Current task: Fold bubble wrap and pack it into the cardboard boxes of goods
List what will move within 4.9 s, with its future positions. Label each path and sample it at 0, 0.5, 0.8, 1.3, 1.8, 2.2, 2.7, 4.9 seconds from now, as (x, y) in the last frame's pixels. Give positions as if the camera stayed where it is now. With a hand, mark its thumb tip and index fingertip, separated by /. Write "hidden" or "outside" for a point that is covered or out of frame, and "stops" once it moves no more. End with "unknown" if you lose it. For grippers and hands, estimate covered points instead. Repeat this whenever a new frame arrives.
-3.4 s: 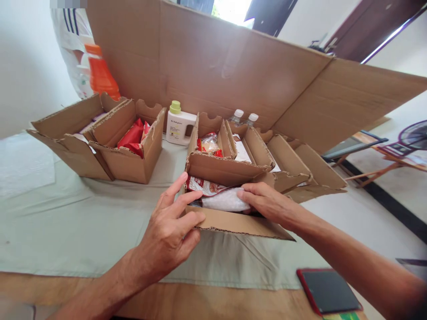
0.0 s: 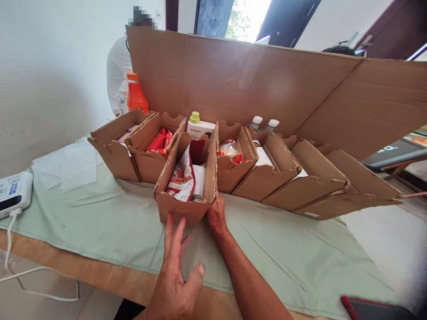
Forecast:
bubble wrap sheet: (198, 178) (205, 151) (203, 148) stops
cardboard box with maroon and white pouch: (189, 176) (195, 155) (195, 143) stops
cardboard box with red snack bags: (155, 147) (155, 147) (155, 147) (155, 147) (152, 188) (190, 245) (237, 202) (240, 193)
left hand: (194, 258)/(183, 220) (208, 200)/(195, 177) (208, 203)/(202, 179) (150, 219)/(156, 212) (108, 208)/(111, 200) (112, 230)/(121, 218) (185, 216)/(176, 194) (120, 205)/(126, 206)
right hand: (212, 186)/(202, 181) (207, 189)/(200, 193) (206, 189)/(201, 195) (165, 170)/(166, 150) (172, 225)/(163, 218) (238, 292)/(251, 242) (243, 239)/(246, 236) (199, 260)/(198, 243)

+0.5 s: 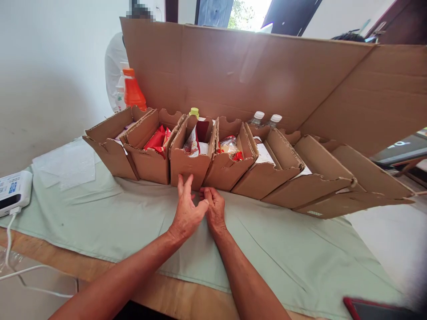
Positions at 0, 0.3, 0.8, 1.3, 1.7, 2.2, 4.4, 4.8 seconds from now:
cardboard box with maroon and white pouch: (193, 153) (194, 140) stops
cardboard box with red snack bags: (153, 147) (153, 147) (153, 147) (148, 188) (186, 246) (236, 202) (239, 192) (239, 192)
bubble wrap sheet: hidden hidden hidden hidden hidden hidden (98, 191) (163, 235)
left hand: (206, 199)/(193, 175) (206, 202)/(200, 178) (147, 218)/(153, 211) (104, 207)/(108, 199) (107, 230)/(117, 217) (181, 215)/(173, 193) (117, 204)/(124, 205) (194, 276)/(204, 261)
right hand: (206, 187)/(199, 191) (205, 188)/(199, 193) (161, 169)/(163, 148) (167, 225)/(158, 217) (235, 293)/(250, 242) (241, 239)/(246, 235) (197, 259)/(196, 242) (198, 239)/(198, 229)

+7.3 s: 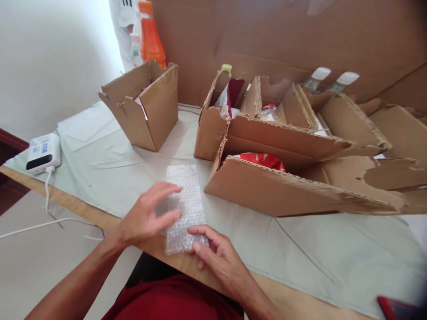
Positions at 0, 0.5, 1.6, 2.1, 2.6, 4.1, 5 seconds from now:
cardboard box with red snack bags: (287, 173) (287, 173) (287, 173) (287, 173) (287, 173) (287, 173) (214, 183)
bubble wrap sheet: (184, 209) (184, 195) (181, 196) (185, 202) (183, 205) hidden (245, 187)
left hand: (177, 208)/(184, 191) (170, 210)/(176, 195) (168, 203)/(172, 192) (168, 200)/(173, 187) (168, 201)/(182, 182) (237, 186)/(249, 145) (169, 206)/(162, 187)
right hand: (192, 241)/(185, 231) (207, 230)/(201, 217) (190, 213)/(183, 205) (194, 207)/(190, 195) (192, 208)/(187, 193) unknown

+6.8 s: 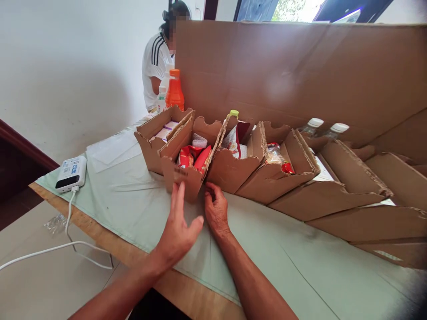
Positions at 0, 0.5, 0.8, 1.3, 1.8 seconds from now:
cardboard box with red snack bags: (192, 158) (198, 143) stops
bubble wrap sheet: (199, 141) (204, 130) stops
cardboard box with white and purple packs: (160, 136) (160, 136) (160, 136) (160, 136) (152, 150)
left hand: (199, 214)/(183, 181) (203, 246)/(202, 215) (198, 258)/(206, 240) (195, 263)/(207, 247) (166, 245)/(172, 231)
right hand: (207, 193)/(203, 183) (202, 197)/(195, 194) (193, 194)/(189, 178) (174, 168)/(172, 149) (153, 170)/(151, 174)

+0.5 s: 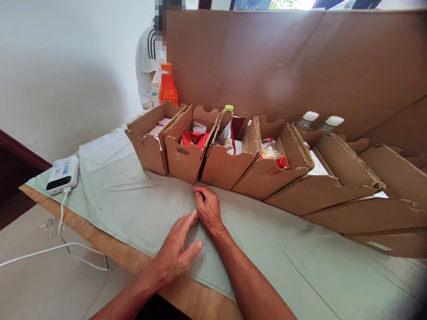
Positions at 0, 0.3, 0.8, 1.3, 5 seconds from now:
cardboard box with white and purple packs: (153, 136) (153, 136) (153, 136) (143, 148) (245, 192)
left hand: (199, 243)/(197, 213) (193, 256)/(201, 237) (190, 260)/(202, 244) (160, 244)/(165, 230) (131, 154)/(129, 162)
right hand: (197, 194)/(190, 191) (188, 192)/(184, 176) (166, 166)/(164, 146) (144, 168)/(143, 173) unknown

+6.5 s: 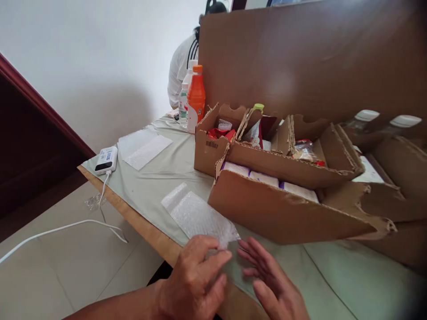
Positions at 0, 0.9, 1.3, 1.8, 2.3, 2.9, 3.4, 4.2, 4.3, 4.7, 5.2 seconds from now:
long bubble wrap sheet: (199, 216) (264, 266) (264, 264) (256, 264) (249, 268) (191, 224) (181, 212) (182, 202) stops
left hand: (220, 276)/(235, 255) (219, 253)/(231, 250) (225, 227)/(224, 220) (207, 228)/(210, 220) (196, 227)/(197, 224) (179, 196)/(188, 182) (165, 235)/(176, 228) (171, 217)/(174, 200) (171, 218)/(173, 200) (170, 235)/(181, 226) (177, 235)/(184, 231)
right hand: (250, 276)/(243, 240) (315, 281)/(308, 263) (250, 279)/(245, 255) (314, 294)/(311, 274) (289, 299)/(285, 282) (198, 265)/(189, 256) (196, 243)/(191, 234) (196, 233)/(186, 225) (196, 234)/(186, 226) (195, 233)/(189, 233) (204, 235)/(192, 235)

